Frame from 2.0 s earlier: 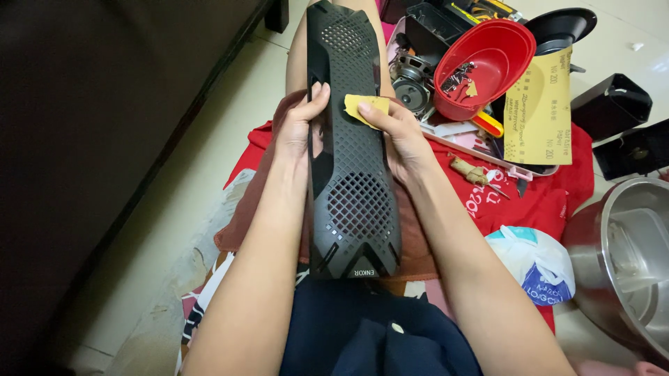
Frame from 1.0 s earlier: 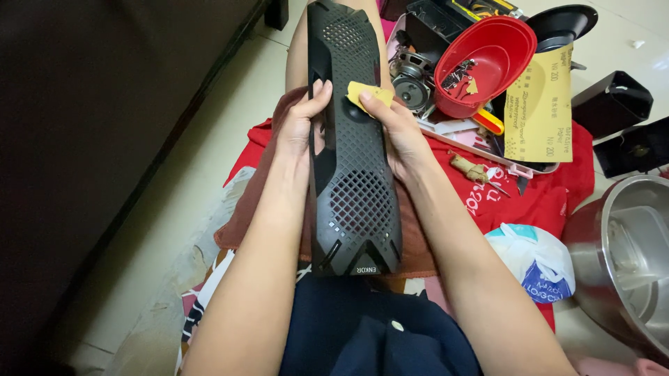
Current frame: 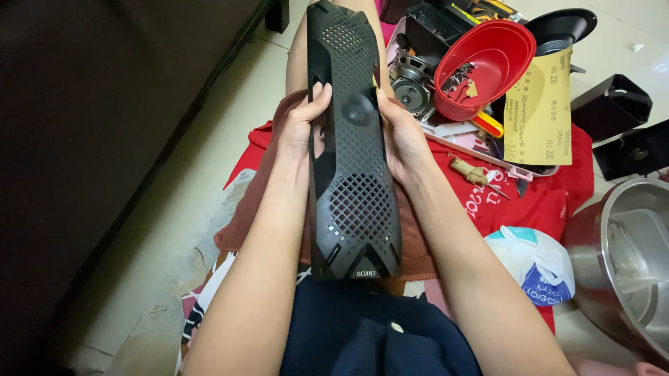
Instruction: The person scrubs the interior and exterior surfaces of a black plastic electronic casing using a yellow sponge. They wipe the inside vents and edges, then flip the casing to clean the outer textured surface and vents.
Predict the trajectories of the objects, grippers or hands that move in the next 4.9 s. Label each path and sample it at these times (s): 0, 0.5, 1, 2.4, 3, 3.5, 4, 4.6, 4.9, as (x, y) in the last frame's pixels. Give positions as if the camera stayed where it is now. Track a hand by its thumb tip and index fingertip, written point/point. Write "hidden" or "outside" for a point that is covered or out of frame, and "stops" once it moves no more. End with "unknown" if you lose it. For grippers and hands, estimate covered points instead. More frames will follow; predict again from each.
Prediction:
black plastic speaker casing: (353, 142) (356, 142) (354, 141) (358, 185) (360, 192) (360, 193) stops
small yellow sandpaper piece: (375, 86) (380, 78) (373, 90) (378, 109) (362, 104) (349, 94) (365, 86) (359, 95) (370, 94)
left hand: (340, 86)/(331, 77) (348, 86)/(340, 77) (351, 86)/(343, 75) (276, 76)/(310, 76) (319, 77)/(336, 78) (318, 81)/(341, 76) (349, 76)/(343, 84) (341, 76)/(347, 78) (343, 77)/(342, 83)
right hand: (373, 87)/(358, 96) (381, 81)/(362, 94) (380, 86)/(362, 96) (371, 112)/(349, 124) (366, 100)/(349, 112) (351, 89)/(345, 92) (359, 78)/(354, 86) (355, 88)/(355, 91) (366, 88)/(357, 88)

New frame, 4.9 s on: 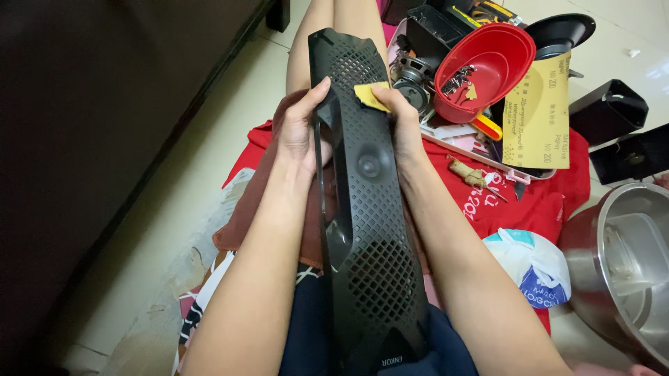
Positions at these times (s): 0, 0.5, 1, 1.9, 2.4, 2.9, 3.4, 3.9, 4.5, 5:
small yellow sandpaper piece: (371, 95) (368, 86) (377, 97) (374, 84) (375, 86) (379, 90) (376, 75) (376, 92) (377, 88) (383, 95)
left hand: (344, 77)/(344, 83) (350, 76)/(342, 88) (346, 74)/(345, 80) (347, 77)/(347, 81) (342, 76)/(345, 80) (344, 76)/(343, 81) (334, 83)/(351, 80) (351, 91)/(353, 78) (353, 98)/(350, 83) (355, 95)/(353, 80)
right hand: (367, 88)/(358, 89) (363, 80)/(354, 89) (377, 90)/(368, 91) (371, 82)/(363, 89) (371, 80)/(360, 85) (381, 82)/(368, 84) (382, 72)/(362, 82) (368, 86)/(363, 91) (369, 81)/(366, 89) (374, 89)/(367, 89)

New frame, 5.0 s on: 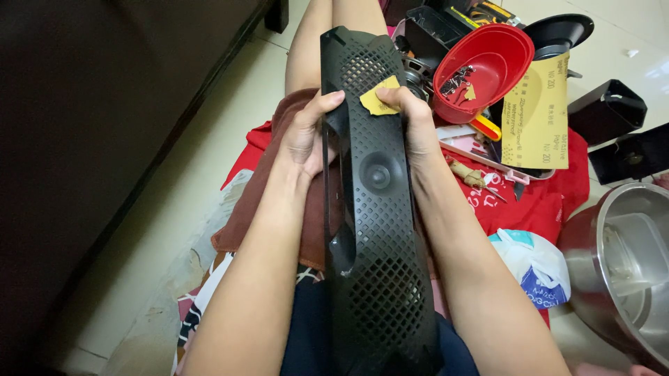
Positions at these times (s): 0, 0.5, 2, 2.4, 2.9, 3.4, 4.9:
black plastic speaker casing: (373, 202) (375, 201) (361, 196) (367, 194) (375, 199) stops
small yellow sandpaper piece: (380, 96) (390, 88) (355, 81) (360, 77) (376, 80) (367, 90) (374, 91)
left hand: (353, 97)/(350, 82) (349, 97)/(350, 82) (291, 83)/(329, 54) (305, 86)/(349, 70) (339, 97)/(356, 87) (361, 98)/(353, 95) (366, 98)/(357, 96)
right hand: (371, 90)/(364, 91) (389, 79)/(375, 79) (346, 78)/(347, 68) (358, 72)/(351, 74) (380, 75)/(362, 86) (361, 86)/(358, 89) (370, 86)/(363, 87)

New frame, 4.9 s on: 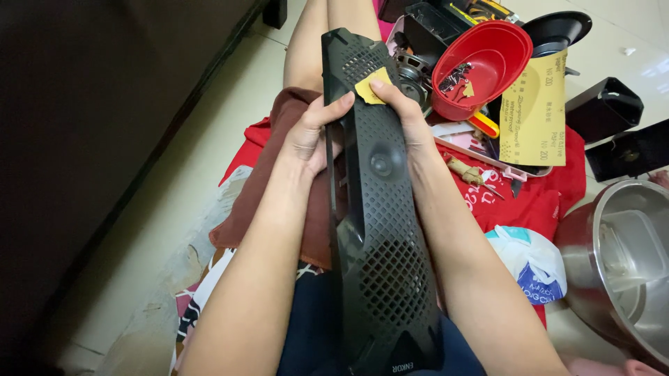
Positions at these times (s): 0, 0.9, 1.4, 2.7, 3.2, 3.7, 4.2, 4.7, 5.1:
black plastic speaker casing: (376, 194) (376, 194) (376, 195) (373, 195) (368, 193) (370, 193) (355, 182) stops
small yellow sandpaper piece: (373, 87) (372, 87) (385, 75) (366, 89) (348, 67) (343, 47) (363, 41) (371, 75) (369, 81)
left hand: (366, 93)/(356, 91) (364, 94)/(357, 90) (352, 98)/(363, 87) (363, 98)/(353, 92) (347, 98)/(354, 84) (360, 102)/(349, 92) (325, 84)/(321, 75) (316, 78)/(315, 68) (321, 82)/(317, 71)
right hand: (370, 81)/(362, 82) (366, 82)/(360, 85) (392, 71)/(367, 82) (356, 84)/(362, 98) (345, 62)/(352, 49) (345, 36)/(346, 30) (369, 48)/(369, 46) (367, 80)/(363, 79) (364, 83)/(372, 68)

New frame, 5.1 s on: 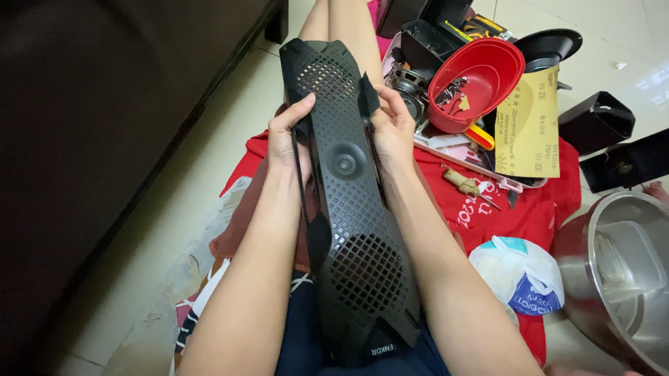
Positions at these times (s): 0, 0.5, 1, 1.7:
left hand: (322, 99)/(318, 88) (330, 94)/(310, 91) (341, 96)/(329, 92) (326, 103)/(332, 94)
right hand: (363, 99)/(371, 85) (365, 90)/(363, 89) (364, 81)/(355, 107) (369, 88)/(340, 89)

